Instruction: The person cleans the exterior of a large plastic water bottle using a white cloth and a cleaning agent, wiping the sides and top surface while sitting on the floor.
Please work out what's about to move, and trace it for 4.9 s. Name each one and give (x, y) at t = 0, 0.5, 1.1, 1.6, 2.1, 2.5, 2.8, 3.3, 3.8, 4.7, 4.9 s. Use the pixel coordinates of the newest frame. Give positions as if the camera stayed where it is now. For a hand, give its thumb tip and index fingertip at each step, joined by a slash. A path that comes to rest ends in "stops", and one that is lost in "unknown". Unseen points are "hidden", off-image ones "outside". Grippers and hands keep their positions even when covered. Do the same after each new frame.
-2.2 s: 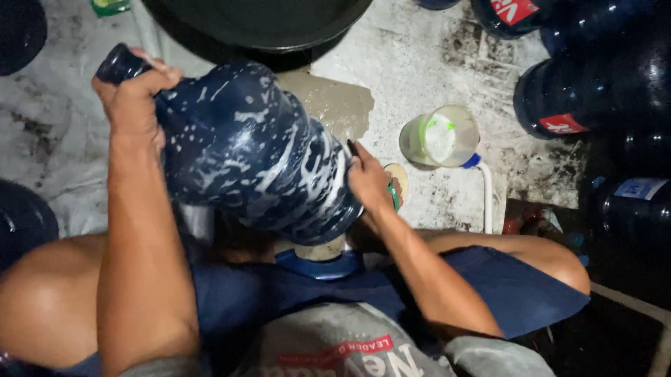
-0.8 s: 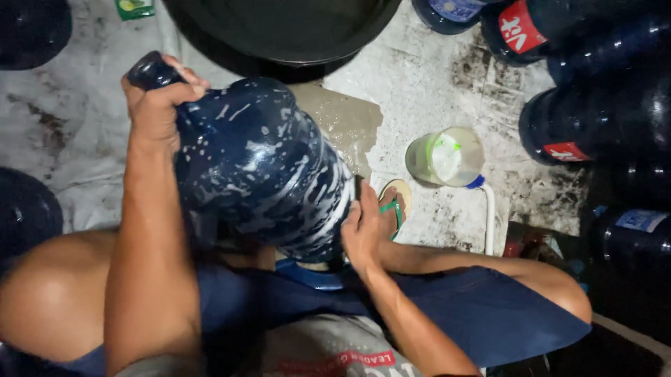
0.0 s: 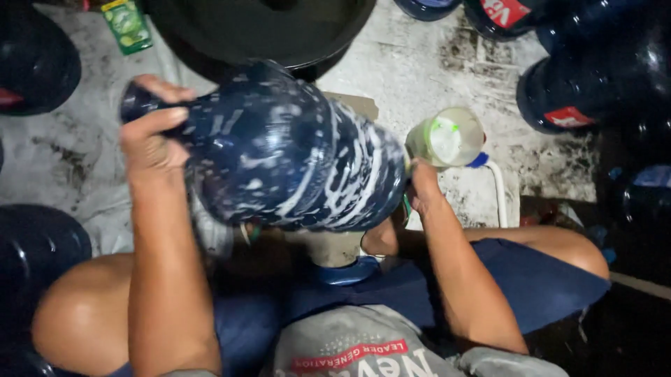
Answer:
large blue plastic water bottle: (283, 152) (329, 103) (364, 102) (364, 88) (355, 99) (337, 88) (337, 88) (341, 87) (338, 88) (336, 112) (341, 108)
small dark scrub brush: (409, 173) (433, 142) (485, 78) (428, 87) (368, 114) (348, 111) (352, 106) (394, 42) (378, 70) (374, 28) (343, 96)
left hand: (180, 116)/(169, 98) (179, 113)/(178, 99) (254, 147)/(264, 144) (333, 85)/(329, 32) (350, 137)/(328, 73) (346, 137)/(317, 68) (343, 139)/(313, 74) (349, 132)/(320, 72) (349, 142)/(326, 80) (333, 139)/(285, 31) (325, 134)/(285, 38)
right hand: (407, 166)/(407, 159) (488, 89)/(493, 82) (447, 89)/(493, 49) (414, 107)/(425, 66) (401, 149)/(359, 96) (344, 86)/(366, 124) (367, 134)/(333, 98) (391, 50)/(384, 57) (361, 79)/(404, 97) (403, 61)/(359, 6) (380, 125)/(322, 76)

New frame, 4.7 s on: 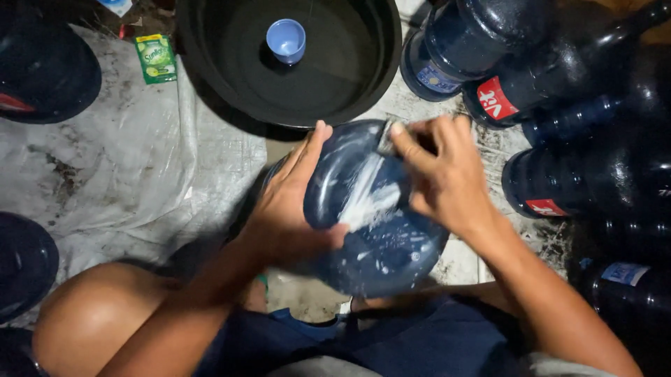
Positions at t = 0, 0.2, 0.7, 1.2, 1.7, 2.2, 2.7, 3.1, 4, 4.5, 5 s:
large blue plastic water bottle: (356, 206) (360, 200) (353, 185) (358, 192) (348, 188) (359, 204) (351, 198) (351, 185) (349, 176) (346, 187) (345, 180)
small dark scrub brush: (401, 139) (365, 192) (408, 135) (350, 186) (397, 109) (342, 177) (384, 122) (410, 101) (369, 203) (384, 190) (415, 164)
left hand: (353, 234)/(320, 124) (342, 222)/(319, 130) (336, 213)/(317, 141) (346, 221)/(308, 139) (334, 216)/(292, 132) (349, 235)/(310, 156) (341, 225)/(290, 151) (335, 212)/(292, 143) (304, 194)/(292, 128) (304, 199)/(300, 135) (298, 189)/(296, 127)
right hand: (420, 168)/(392, 123) (392, 219)/(351, 177) (415, 164)/(403, 112) (363, 200)/(335, 170) (417, 145)/(390, 89) (368, 206)/(326, 162) (378, 131)/(358, 108) (417, 142)/(402, 89) (367, 198)/(385, 214) (364, 187)/(372, 205) (440, 193)/(398, 151)

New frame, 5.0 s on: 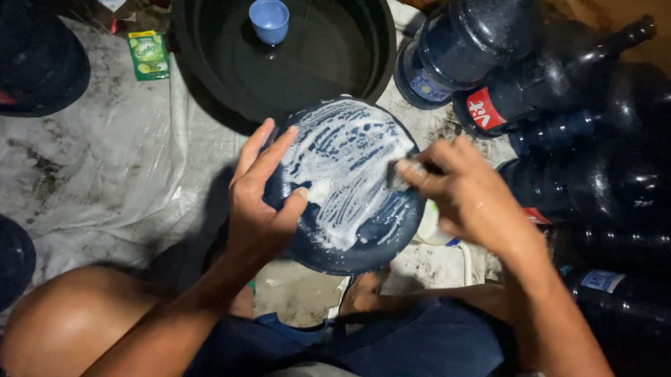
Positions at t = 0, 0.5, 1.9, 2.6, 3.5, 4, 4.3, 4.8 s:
large blue plastic water bottle: (341, 186) (341, 194) (349, 212) (332, 184) (329, 194) (339, 178) (339, 194) (332, 187)
small dark scrub brush: (409, 173) (368, 250) (336, 212) (366, 226) (386, 202) (410, 156) (389, 185) (465, 145)
left hand: (294, 194)/(294, 133) (294, 196)/(298, 137) (305, 183)/(322, 143) (268, 165)/(299, 152) (267, 161)/(295, 159) (276, 150)/(304, 144) (287, 157)/(309, 155) (269, 156)/(294, 144)
right hand: (432, 201)/(393, 159) (407, 261)/(339, 252) (304, 212)/(367, 251) (353, 232)/(366, 239) (370, 204)/(382, 217) (406, 159)/(418, 163) (367, 186)/(370, 205) (466, 189)/(458, 146)

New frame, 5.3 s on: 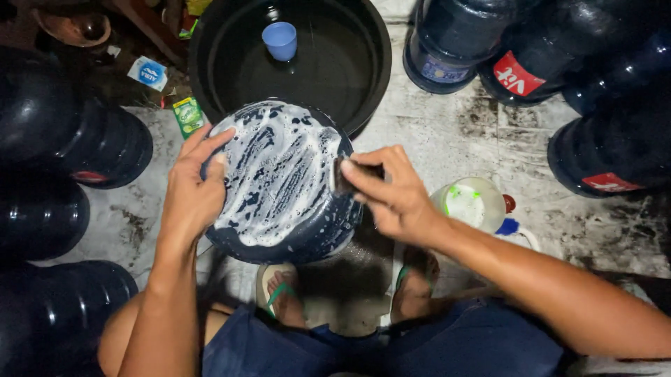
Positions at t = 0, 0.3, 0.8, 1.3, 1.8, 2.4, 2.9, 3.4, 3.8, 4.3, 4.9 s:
large blue plastic water bottle: (281, 180) (281, 183) (280, 186) (287, 201) (289, 208) (285, 214) (277, 229) (257, 216) (245, 208) (266, 210) (243, 194)
small dark scrub brush: (356, 175) (329, 226) (359, 144) (315, 234) (351, 156) (359, 147) (324, 199) (326, 198) (328, 176) (280, 249) (327, 209)
left hand: (215, 160)/(234, 129) (244, 156)/(239, 128) (244, 162)/(237, 134) (255, 175)/(250, 147) (261, 184)/(256, 152) (259, 192)/(256, 160) (260, 186)/(238, 144) (277, 187)/(263, 140) (266, 179)/(264, 137) (286, 182)/(291, 138) (251, 158)/(254, 121)
right hand: (354, 194)/(341, 166) (317, 229)/(318, 235) (361, 160)/(349, 130) (328, 245)/(296, 235) (365, 170)/(344, 145) (366, 155)/(356, 128) (328, 216)/(306, 199) (345, 209)/(319, 203) (336, 193)/(322, 171) (306, 272)/(264, 251) (333, 226)/(319, 211)

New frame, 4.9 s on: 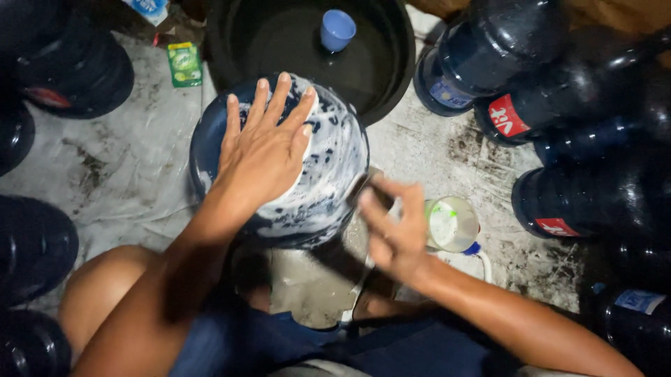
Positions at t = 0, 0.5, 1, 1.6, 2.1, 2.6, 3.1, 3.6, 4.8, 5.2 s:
large blue plastic water bottle: (280, 162) (281, 165) (303, 184) (282, 171) (292, 179) (281, 167) (293, 173) (302, 186) (285, 168) (289, 174)
small dark scrub brush: (372, 197) (348, 220) (405, 156) (379, 203) (379, 196) (382, 196) (375, 188) (352, 215) (390, 169) (387, 172)
left hand: (304, 128)/(309, 91) (312, 140)/(324, 103) (342, 179)/(364, 142) (319, 164)/(338, 128) (330, 180)/(358, 150) (314, 169)/(343, 140) (327, 186)/(361, 162) (330, 189)/(361, 165) (300, 172)/(349, 151) (304, 184)/(354, 162)
right hand: (370, 214)/(368, 196) (337, 225)/(344, 241) (418, 185)/(400, 151) (372, 207)/(362, 217) (385, 220)/(362, 195) (383, 212)/(378, 196) (360, 184)/(379, 217) (375, 248)/(339, 215) (388, 188)/(390, 164) (395, 200)/(386, 168)

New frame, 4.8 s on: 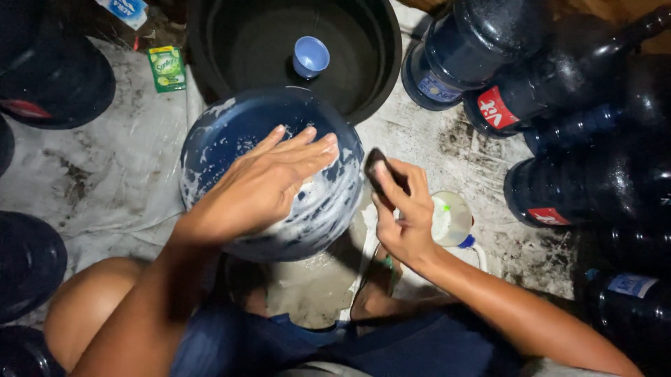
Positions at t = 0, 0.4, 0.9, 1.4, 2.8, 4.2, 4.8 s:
large blue plastic water bottle: (273, 174) (277, 179) (279, 181) (280, 189) (270, 177) (292, 200) (286, 199)
small dark scrub brush: (380, 171) (376, 175) (361, 202) (364, 191) (343, 248) (338, 235) (340, 254)
left hand: (287, 177)/(337, 154) (293, 189)/(343, 165) (293, 199)/(345, 176) (313, 201)/(339, 177) (304, 173)/(326, 150) (332, 208)/(355, 189) (320, 197)/(346, 176)
right hand: (378, 190)/(378, 166) (385, 202)/(374, 170) (371, 224)/(347, 202) (383, 219)/(355, 195) (333, 250)/(349, 260) (357, 295)/(337, 240) (364, 281)/(332, 254)

